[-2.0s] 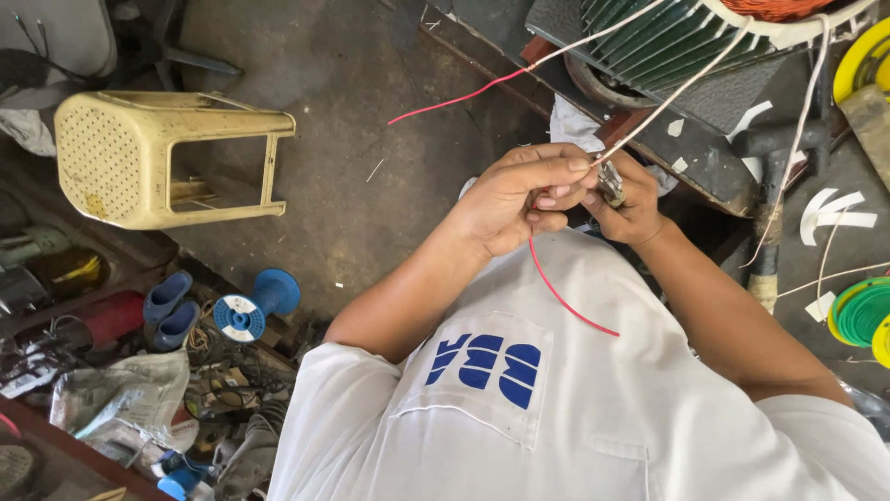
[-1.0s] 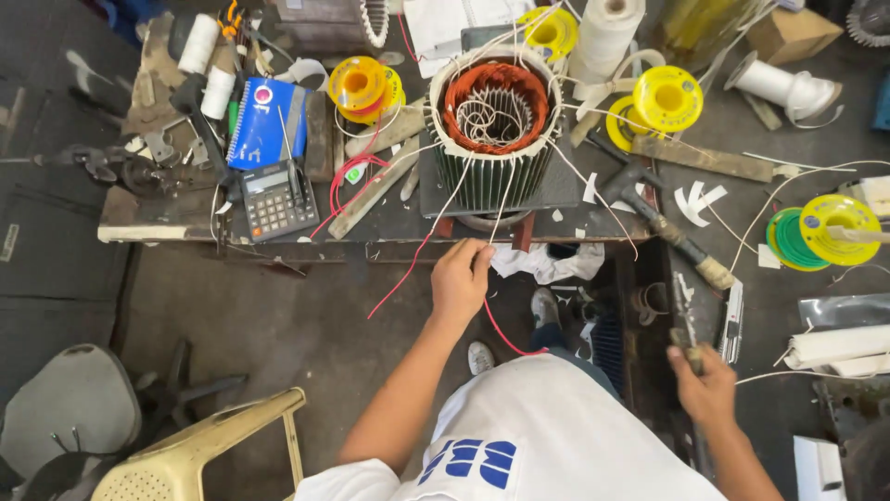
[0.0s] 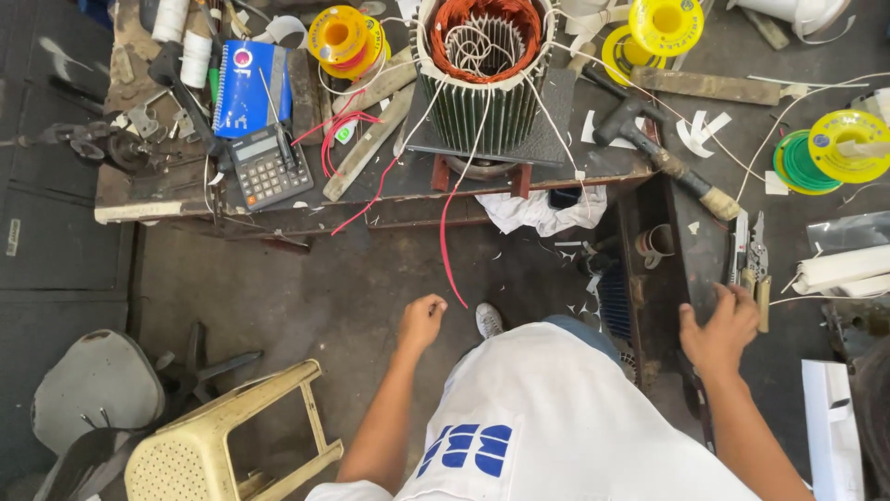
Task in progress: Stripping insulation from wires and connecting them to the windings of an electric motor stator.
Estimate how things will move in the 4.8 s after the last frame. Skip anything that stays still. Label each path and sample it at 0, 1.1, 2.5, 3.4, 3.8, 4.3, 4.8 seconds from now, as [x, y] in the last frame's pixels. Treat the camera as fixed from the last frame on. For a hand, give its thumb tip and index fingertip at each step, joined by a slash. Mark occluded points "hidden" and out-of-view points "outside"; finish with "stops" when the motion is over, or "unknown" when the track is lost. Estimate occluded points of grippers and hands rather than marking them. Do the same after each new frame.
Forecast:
white stator lead with spliced red end: [452, 195] [477, 205] [461, 184] stops
left hand: [441, 305]/[446, 308] [493, 309]/[506, 305] [413, 243]/[423, 233] [531, 212]/[533, 205] [575, 181]/[581, 178] [521, 207]/[531, 203] [437, 212]/[441, 209]
right hand: [686, 307]/[716, 287] [724, 411]/[740, 391] [588, 277]/[585, 267] [582, 207]/[569, 203] [589, 209]/[584, 219] [594, 237]/[598, 247] [567, 235]/[572, 252]

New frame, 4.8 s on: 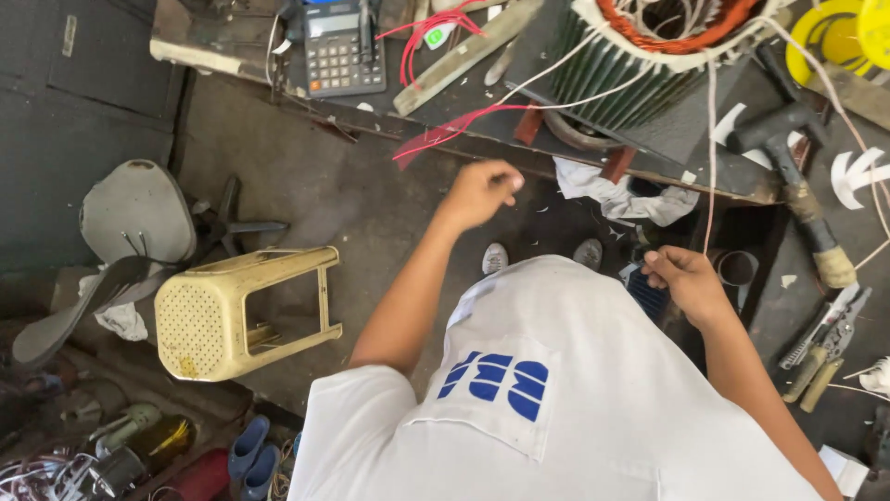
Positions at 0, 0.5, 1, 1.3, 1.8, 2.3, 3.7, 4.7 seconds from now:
white sleeved stator lead: [713, 156] [713, 156] [713, 156] [713, 156] [713, 156] [676, 141] [684, 136] [665, 151]
short red wire piece: hidden hidden hidden outside [463, 277] [618, 217] [624, 216] [625, 213]
left hand: [516, 181]/[522, 177] [449, 51]/[470, 23] outside outside [449, 167]/[454, 170] [616, 227]/[619, 222] [627, 227]/[630, 222] [624, 220]/[626, 216]
right hand: [647, 253]/[644, 273] [642, 310]/[636, 301] [645, 339]/[639, 335] [681, 327]/[676, 323] [702, 234]/[681, 221] [641, 196]/[634, 201] [635, 181]/[615, 182] [635, 204]/[624, 197]

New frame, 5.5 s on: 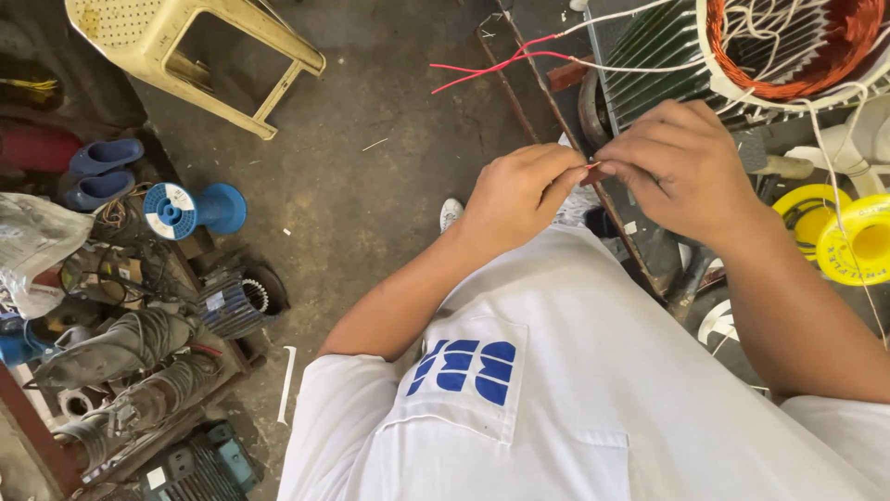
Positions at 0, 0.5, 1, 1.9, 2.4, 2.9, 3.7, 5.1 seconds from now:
white sleeved stator lead: [601, 161] [598, 165] [603, 169] [612, 169] [607, 172] [621, 181] [620, 170] [627, 177]
short red wire piece: [585, 167] [491, 147] [555, 188] [562, 179] [500, 141] [565, 186] [566, 187] [508, 161]
left hand: [578, 169]/[577, 177] [577, 168]/[585, 174] [597, 178]/[595, 188] [613, 180]/[601, 187] [587, 167]/[593, 184] [613, 185]/[610, 187] [610, 179]/[603, 190] [620, 171]/[616, 182]
right hand: [603, 156]/[601, 160] [603, 160]/[603, 166] [607, 172]/[613, 165] [614, 176]/[623, 166] [614, 163]/[616, 167] [625, 191]/[621, 172] [618, 183]/[629, 164] [635, 161]/[635, 182]

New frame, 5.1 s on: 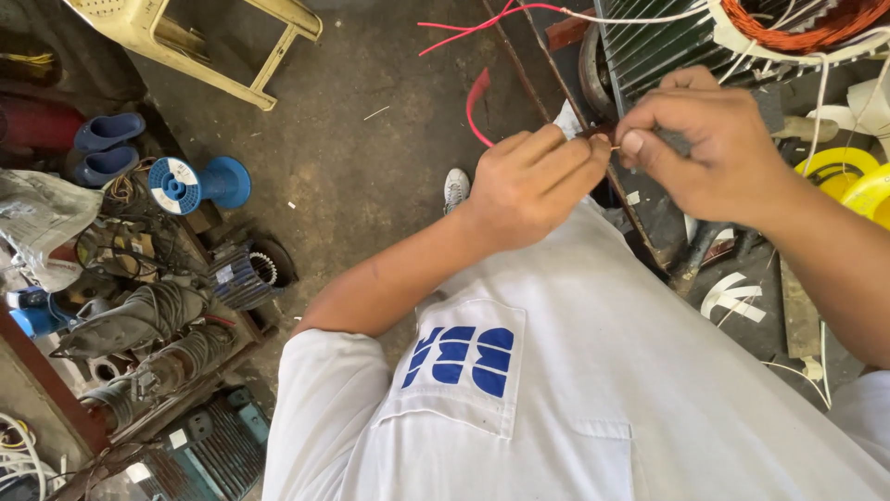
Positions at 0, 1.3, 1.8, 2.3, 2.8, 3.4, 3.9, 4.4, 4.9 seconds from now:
white sleeved stator lead: [616, 146] [632, 145] [616, 156] [619, 154] [619, 157] [660, 113] [582, 148] [620, 129] [594, 143]
short red wire piece: [478, 131] [594, 154] [559, 170] [596, 163] [500, 142] [485, 138] [542, 168] [477, 137] [544, 160]
left hand: [600, 141]/[598, 152] [590, 162]/[597, 149] [618, 124]/[608, 132] [586, 169]/[592, 156] [589, 154]/[596, 157] [576, 154]/[576, 167] [567, 154]/[567, 171] [568, 150]/[575, 159] [570, 149]/[565, 167]
right hand: [625, 128]/[624, 151] [618, 159]/[618, 136] [622, 150]/[617, 153] [591, 127]/[600, 135] [601, 127]/[607, 139] [614, 195]/[606, 188] [589, 132]/[622, 154] [597, 158]/[582, 137] [611, 148]/[596, 141]

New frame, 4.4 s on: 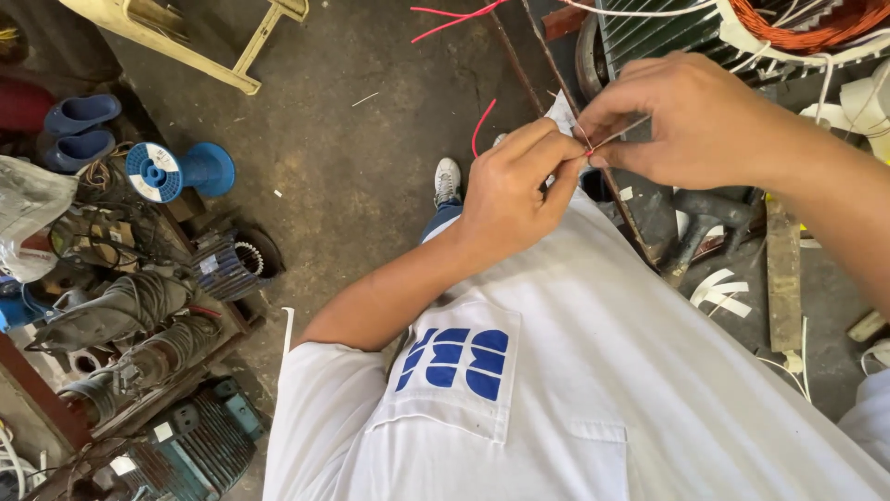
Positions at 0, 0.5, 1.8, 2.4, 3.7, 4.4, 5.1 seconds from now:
white sleeved stator lead: [623, 131] [597, 146] [618, 131] [597, 142] [610, 128] [626, 125] [619, 124]
short red wire piece: [476, 136] [544, 161] hidden hidden [545, 172] [544, 162] [543, 152]
left hand: [570, 152]/[577, 162] [571, 151]/[566, 169] [580, 135]/[593, 131] [569, 136]/[582, 144] [564, 145]/[569, 150] stops
right hand: [597, 158]/[582, 136] [614, 151]/[598, 143] [612, 146]/[600, 147] [606, 124]/[596, 138] [595, 148]/[577, 132] [604, 145]/[595, 130] [595, 143]/[584, 125]

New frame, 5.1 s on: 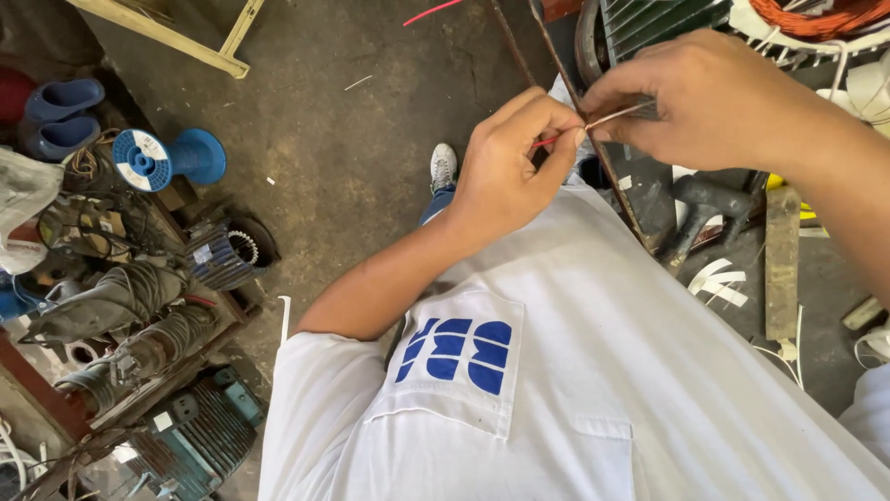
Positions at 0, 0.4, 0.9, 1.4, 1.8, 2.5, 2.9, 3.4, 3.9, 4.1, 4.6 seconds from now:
white sleeved stator lead: [624, 111] [586, 130] [631, 111] [622, 114] [612, 110] [602, 125] [604, 113] [597, 117] [601, 123] [602, 123] [619, 113]
short red wire piece: [545, 142] [531, 142] [534, 142] [537, 141] [539, 141] [544, 139] [467, 116] [540, 140] [545, 144] [545, 143] [474, 118]
left hand: [572, 129]/[572, 147] [576, 125]/[567, 140] [571, 121]/[575, 135] [574, 125]/[579, 132] [570, 128]/[571, 145] [589, 131]/[580, 145] [573, 110]/[578, 125] [580, 121]/[569, 148] [587, 127]/[572, 155] [589, 128]/[573, 152] [565, 130]/[573, 148]
right hand: [598, 131]/[587, 112] [591, 140]/[603, 138] [611, 148]/[602, 130] [597, 135]/[606, 127] [587, 106]/[616, 99] [597, 137]/[599, 120] [604, 131]/[612, 109] [594, 81]/[626, 108] [603, 109]/[601, 116] [609, 128]/[637, 140] [622, 162]/[616, 106]

